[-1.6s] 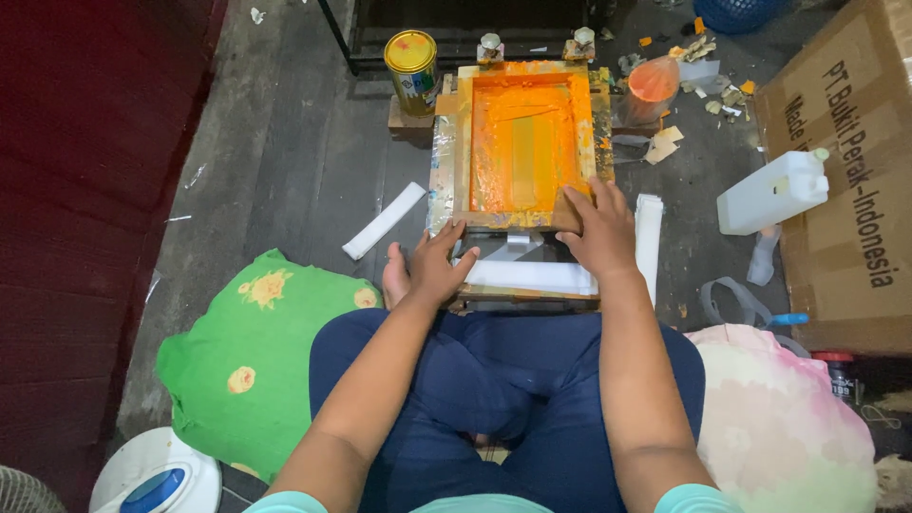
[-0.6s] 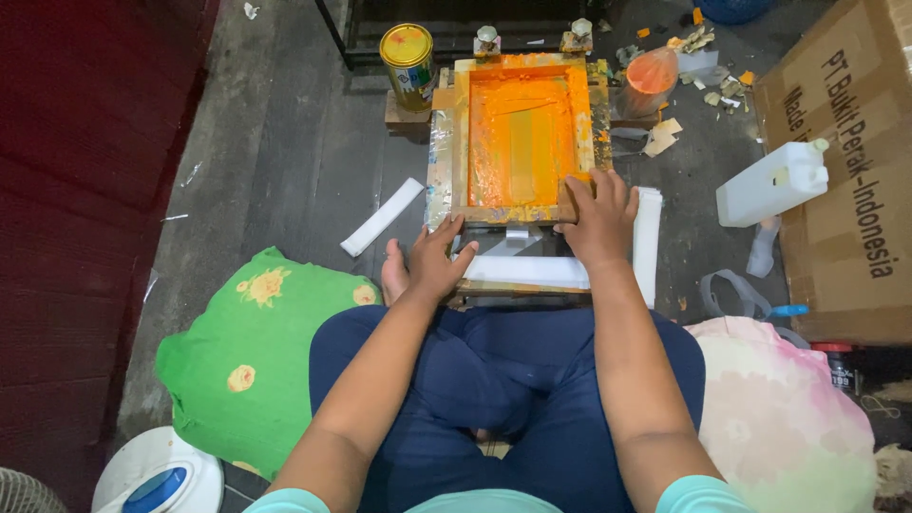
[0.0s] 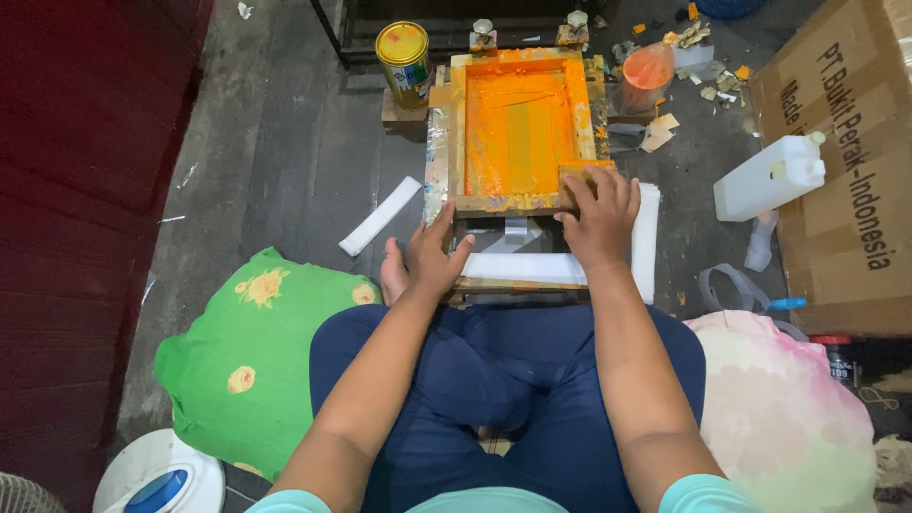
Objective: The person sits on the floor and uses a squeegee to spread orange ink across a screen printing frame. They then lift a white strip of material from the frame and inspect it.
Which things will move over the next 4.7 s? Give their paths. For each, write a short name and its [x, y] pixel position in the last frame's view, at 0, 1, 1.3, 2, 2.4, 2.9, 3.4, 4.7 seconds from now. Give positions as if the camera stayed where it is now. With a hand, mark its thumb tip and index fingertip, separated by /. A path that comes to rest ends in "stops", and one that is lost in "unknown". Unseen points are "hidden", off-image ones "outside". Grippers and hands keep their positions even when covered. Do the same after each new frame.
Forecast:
wooden squeegee: [584, 181] [595, 154] [595, 154] [591, 156] [590, 163] [578, 183] [580, 191] [580, 191]
translucent white strip: [516, 229] [516, 229] [515, 215] [505, 215] [491, 221] [470, 223] [470, 212] [546, 234]
left hand: [471, 237]/[452, 201] [516, 266]/[508, 240] [526, 279]/[518, 243] [526, 268]/[519, 249] [506, 245]/[507, 243] [447, 205]/[439, 178] [433, 203]/[428, 188] [486, 229]/[490, 229]
right hand: [562, 215]/[567, 183] [565, 191]/[590, 152] [565, 192]/[588, 153] [561, 194]/[586, 157] [563, 200]/[584, 161] [563, 219]/[563, 183] [507, 243]/[518, 191] [501, 228]/[496, 206]

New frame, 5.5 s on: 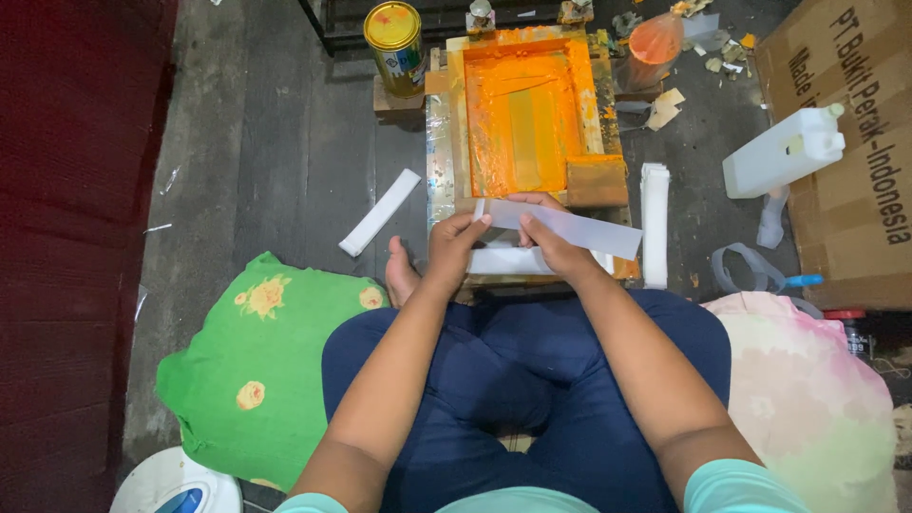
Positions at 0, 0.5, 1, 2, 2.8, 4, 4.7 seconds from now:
translucent white strip: [557, 227] [509, 210] [473, 204] [457, 203] [457, 205] [515, 188] [516, 187]
left hand: [488, 216]/[492, 219] [447, 203]/[455, 210] [406, 195]/[421, 202] [497, 218]/[502, 193] [478, 200]/[496, 188] [452, 189]/[459, 185] [450, 197]/[452, 187]
right hand: [522, 213]/[511, 199] [527, 211]/[517, 196] [531, 207]/[520, 189] [513, 225]/[510, 218] [518, 222]/[523, 223] [580, 187]/[578, 183] [581, 185]/[577, 176]

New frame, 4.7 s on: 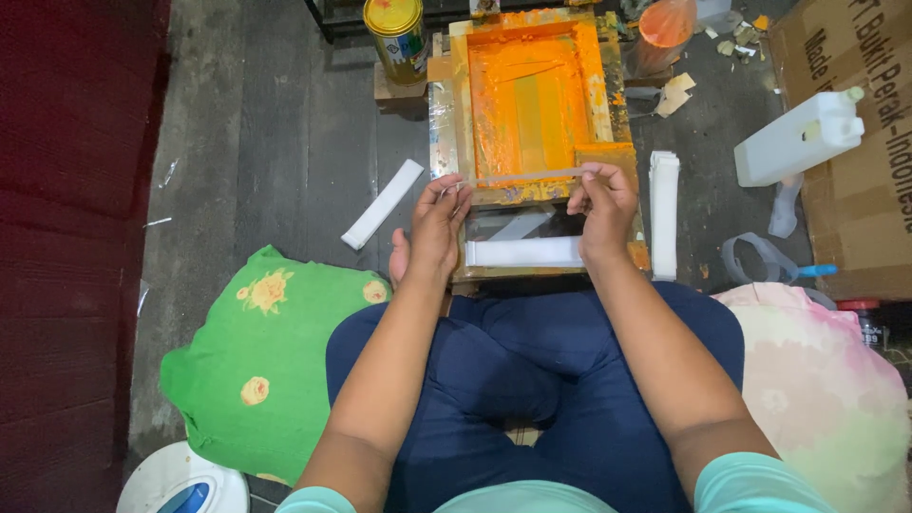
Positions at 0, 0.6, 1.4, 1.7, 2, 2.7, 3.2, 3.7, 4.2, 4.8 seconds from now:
translucent white strip: [520, 177] [522, 186] [523, 191] [523, 192] [524, 193] [531, 191] [540, 181] [556, 188] [580, 203] [586, 209]
left hand: [453, 188]/[454, 177] [455, 195]/[456, 184] [459, 198]/[463, 176] [463, 206]/[462, 174] [462, 216]/[459, 174] [460, 194]/[457, 172] [463, 189]/[456, 170] [480, 193]/[472, 179] [510, 213]/[506, 212] [520, 218]/[515, 224]
right hand: [588, 174]/[583, 165] [590, 191]/[591, 183] [590, 188]/[598, 181] [591, 192]/[599, 181] [593, 192]/[601, 180] [591, 186]/[599, 161] [564, 186]/[559, 163] [544, 195]/[543, 167] [532, 200]/[530, 174] [526, 209]/[520, 194]

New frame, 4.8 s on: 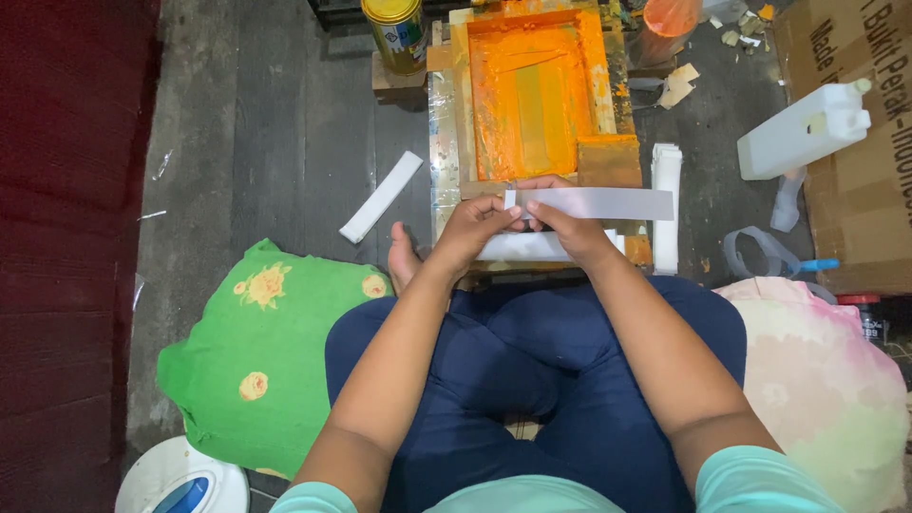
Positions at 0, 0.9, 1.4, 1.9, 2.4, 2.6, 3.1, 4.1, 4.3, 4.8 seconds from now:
translucent white strip: [589, 202] [528, 189] [491, 186] [481, 186] [484, 181] [479, 184] [464, 198] [454, 205] [455, 204] [474, 206]
left hand: [521, 211]/[516, 217] [456, 187]/[458, 196] [422, 187]/[428, 193] [410, 188]/[416, 192] [425, 175]/[428, 180] [445, 174]/[456, 159] [497, 190]/[504, 170] [522, 199]/[533, 196] [516, 196]/[529, 194] [507, 193]/[520, 188]
right hand: [527, 202]/[521, 186] [540, 191]/[538, 174] [543, 189]/[540, 171] [546, 187]/[541, 169] [548, 186]/[544, 168] [547, 187]/[543, 169] [534, 197]/[527, 184] [508, 214]/[517, 208] [521, 213]/[525, 207] [536, 201]/[537, 197]

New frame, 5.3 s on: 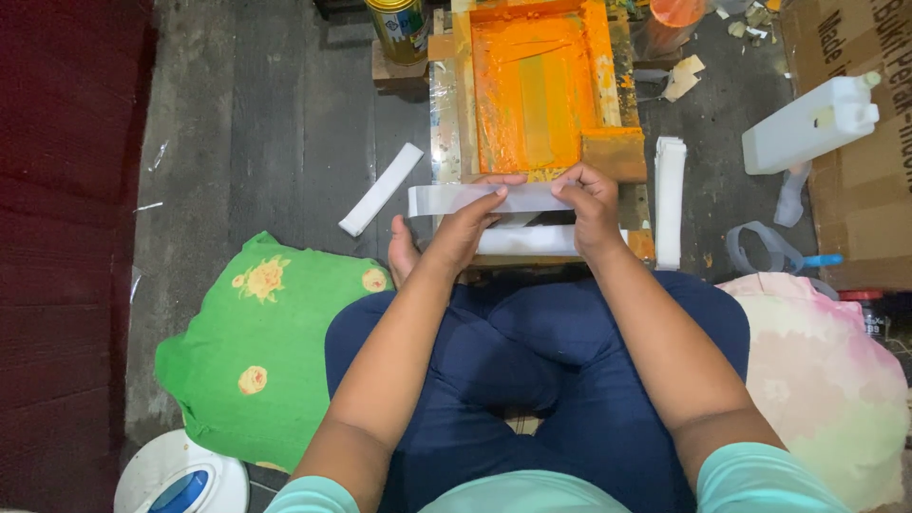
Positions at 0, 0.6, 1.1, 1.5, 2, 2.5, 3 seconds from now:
translucent white strip: [492, 198] [501, 196] [512, 190] [517, 188] [524, 186] [532, 183] [545, 179]
left hand: [511, 189]/[521, 178] [510, 187]/[521, 177] [505, 185]/[516, 171] [504, 182]/[516, 168] [500, 182]/[511, 166] stops
right hand: [555, 184]/[555, 186] [569, 179]/[570, 184] [581, 174]/[582, 179] [586, 174]/[585, 178] [594, 171]/[590, 175] [602, 165]/[596, 167] [610, 160]/[606, 161]

